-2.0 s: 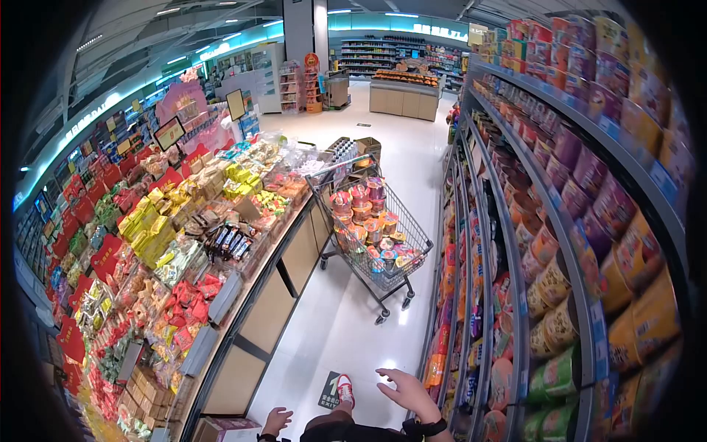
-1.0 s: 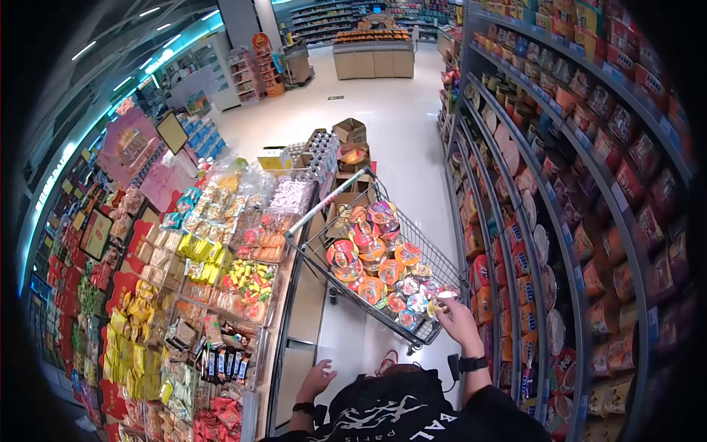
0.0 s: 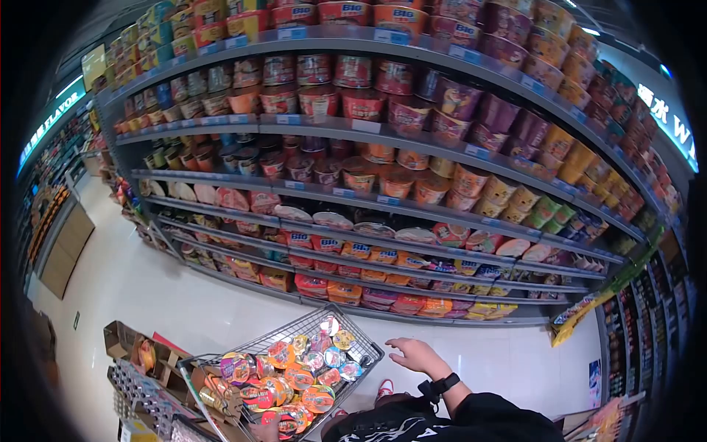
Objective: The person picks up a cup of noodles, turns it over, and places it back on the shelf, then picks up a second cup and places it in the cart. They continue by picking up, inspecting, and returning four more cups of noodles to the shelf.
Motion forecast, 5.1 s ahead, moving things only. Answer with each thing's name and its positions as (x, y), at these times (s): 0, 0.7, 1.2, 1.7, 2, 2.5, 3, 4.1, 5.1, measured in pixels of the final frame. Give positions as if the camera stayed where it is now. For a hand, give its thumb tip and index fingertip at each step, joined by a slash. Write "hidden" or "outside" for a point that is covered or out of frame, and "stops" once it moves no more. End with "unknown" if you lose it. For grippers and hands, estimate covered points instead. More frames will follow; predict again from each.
red braised beef noodle cup: (266, 421) (266, 421) (294, 419) (364, 389) (371, 385) (417, 378) (436, 358) (405, 289) (356, 272)
left hand: (278, 421)/(252, 423) (301, 408)/(278, 406) (305, 412)/(286, 414) (351, 392)/(338, 376) (388, 408)/(343, 375) (414, 392)/(360, 360) (453, 380)/(418, 350) (412, 308)/(384, 300) (364, 311)/(329, 269)
right hand: (391, 356)/(388, 344) (432, 366)/(429, 354) (429, 369)/(426, 356) (373, 377)/(364, 364) (384, 368)/(366, 352) (443, 376)/(419, 324) (444, 332)/(423, 335) (422, 290)/(414, 262) (381, 299)/(371, 252)

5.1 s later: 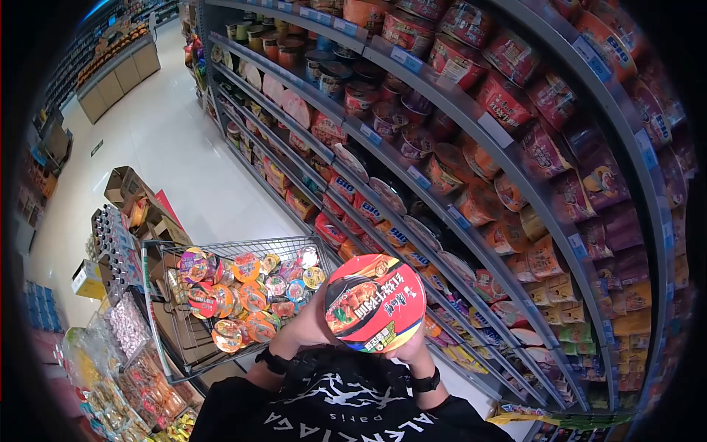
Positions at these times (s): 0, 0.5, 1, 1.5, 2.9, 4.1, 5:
red braised beef noodle cup: (374, 304) (389, 261) (438, 249) (522, 80) (527, 74) stops
red braised beef noodle cup: (203, 299) (203, 299) (203, 299) (203, 299) (203, 299) (208, 293) (294, 298)
left hand: (354, 350)/(348, 275) (385, 307)/(345, 252) (433, 301)/(413, 219) (540, 137)/(513, 45) (316, 314)/(299, 295) (215, 303)/(187, 291) (303, 333)/(296, 279)
right hand: (380, 358)/(407, 282) (368, 303)/(426, 244) (445, 291)/(479, 228) (490, 275)/(498, 265) (381, 223)/(376, 213) (295, 302)/(300, 286) (311, 312)/(329, 283)

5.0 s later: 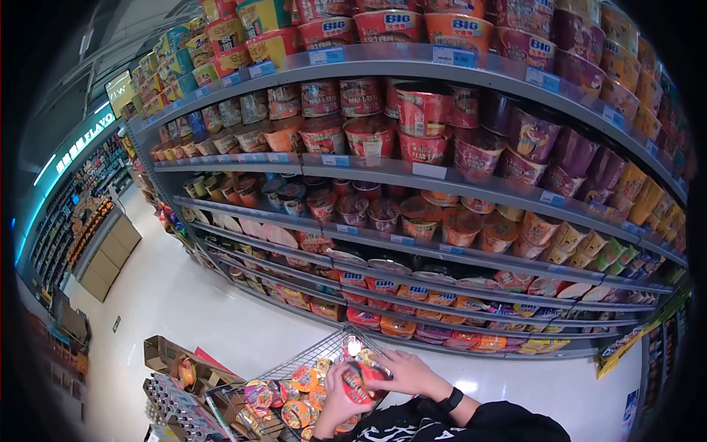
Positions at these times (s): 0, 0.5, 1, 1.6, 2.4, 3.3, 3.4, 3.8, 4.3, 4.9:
red braised beef noodle cup: (358, 383) (414, 342) (419, 375) (419, 380) (401, 384) (387, 389) (389, 393) (400, 394) (400, 387) (412, 373)
left hand: (375, 404)/(349, 368) (419, 376)/(365, 332) (405, 413)/(375, 354) (416, 416)/(367, 342) (394, 417)/(347, 351) (394, 424)/(369, 375) (392, 422)/(353, 370) (404, 418)/(347, 375) (402, 419)/(350, 371) (412, 409)/(362, 364)
right hand: (372, 385)/(375, 358) (423, 360)/(415, 324) (446, 399)/(426, 335) (422, 413)/(439, 328) unknown

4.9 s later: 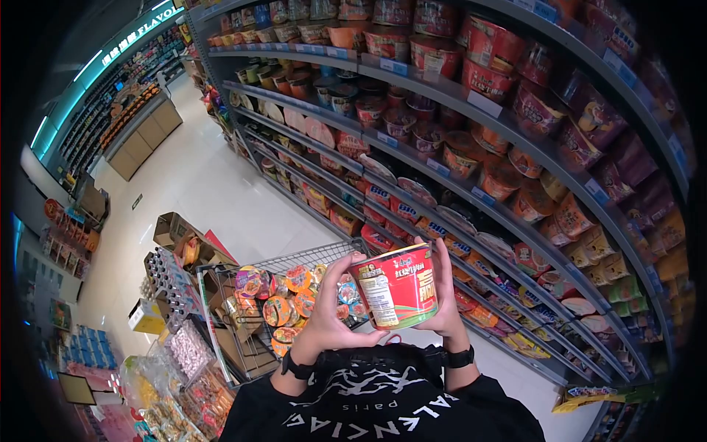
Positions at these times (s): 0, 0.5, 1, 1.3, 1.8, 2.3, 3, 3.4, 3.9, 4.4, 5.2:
red braised beef noodle cup: (397, 287) (430, 278) (438, 241) (440, 168) (421, 26) (436, 23) stops
purple noodle cup: (251, 281) (251, 281) (251, 281) (251, 281) (251, 281) (251, 281) (251, 281) (251, 281) (250, 281) (252, 284) (373, 328)
left hand: (381, 333)/(349, 256) (423, 320)/(373, 244) (454, 282)/(404, 223) (460, 218)/(408, 143) (457, 40)/(392, 16) (442, 51)/(421, 23) (313, 324)/(302, 316) (282, 320)/(271, 317) (250, 291)/(253, 295) (252, 294)/(256, 296) (340, 326)/(340, 322)
right hand: (404, 326)/(436, 239) (458, 316)/(449, 245) (452, 285)/(452, 258) (458, 275)/(459, 256) (494, 288)/(501, 272) (492, 294)/(499, 279) (417, 307)/(418, 278) (364, 310)/(365, 283) (341, 325)/(353, 297) (352, 336)/(367, 310) (364, 350)/(402, 303)

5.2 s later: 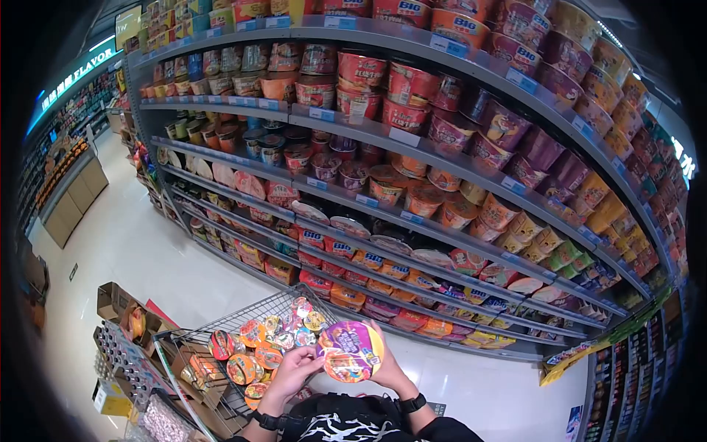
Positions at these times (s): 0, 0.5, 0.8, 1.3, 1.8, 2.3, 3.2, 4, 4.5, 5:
purple noodle cup: (350, 351) (398, 358) (398, 352) (413, 367) (433, 354) (424, 326) (385, 294) (407, 278) (404, 260) (435, 149)
left hand: (319, 358)/(318, 355) (397, 371)/(370, 322) (370, 341)/(382, 337) (382, 358)/(391, 352) (411, 358)/(397, 339) (420, 355)/(404, 323) (403, 327)/(374, 294) (402, 311)/(400, 282) (396, 273)/(381, 238) (445, 183)/(428, 149)
right hand: (348, 374)/(368, 322) (426, 371)/(411, 335) (427, 370)/(430, 337) (443, 383)/(437, 350) (449, 375)/(457, 334) (444, 357)/(458, 317) (414, 326)/(421, 282) (439, 264)/(411, 255) (444, 255)/(418, 231) (457, 239)/(449, 217)

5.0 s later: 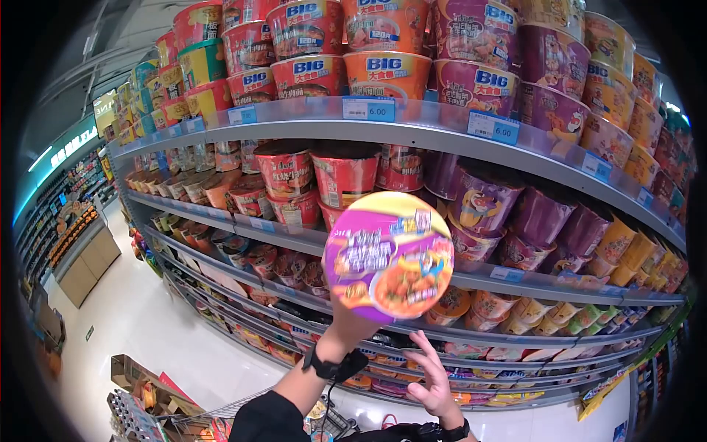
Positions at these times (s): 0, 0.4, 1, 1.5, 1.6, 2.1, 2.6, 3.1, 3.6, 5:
purple noodle cup: (388, 257) (413, 192) (416, 188) stops
left hand: (399, 307)/(373, 265) (437, 219)/(388, 179) (402, 281)/(387, 251) outside/(318, 441) outside outside outside outside outside outside
right hand: (407, 387)/(403, 354) (413, 362)/(413, 338) (401, 367)/(392, 347) (364, 409)/(348, 391) (349, 422)/(334, 403) outside outside outside outside outside

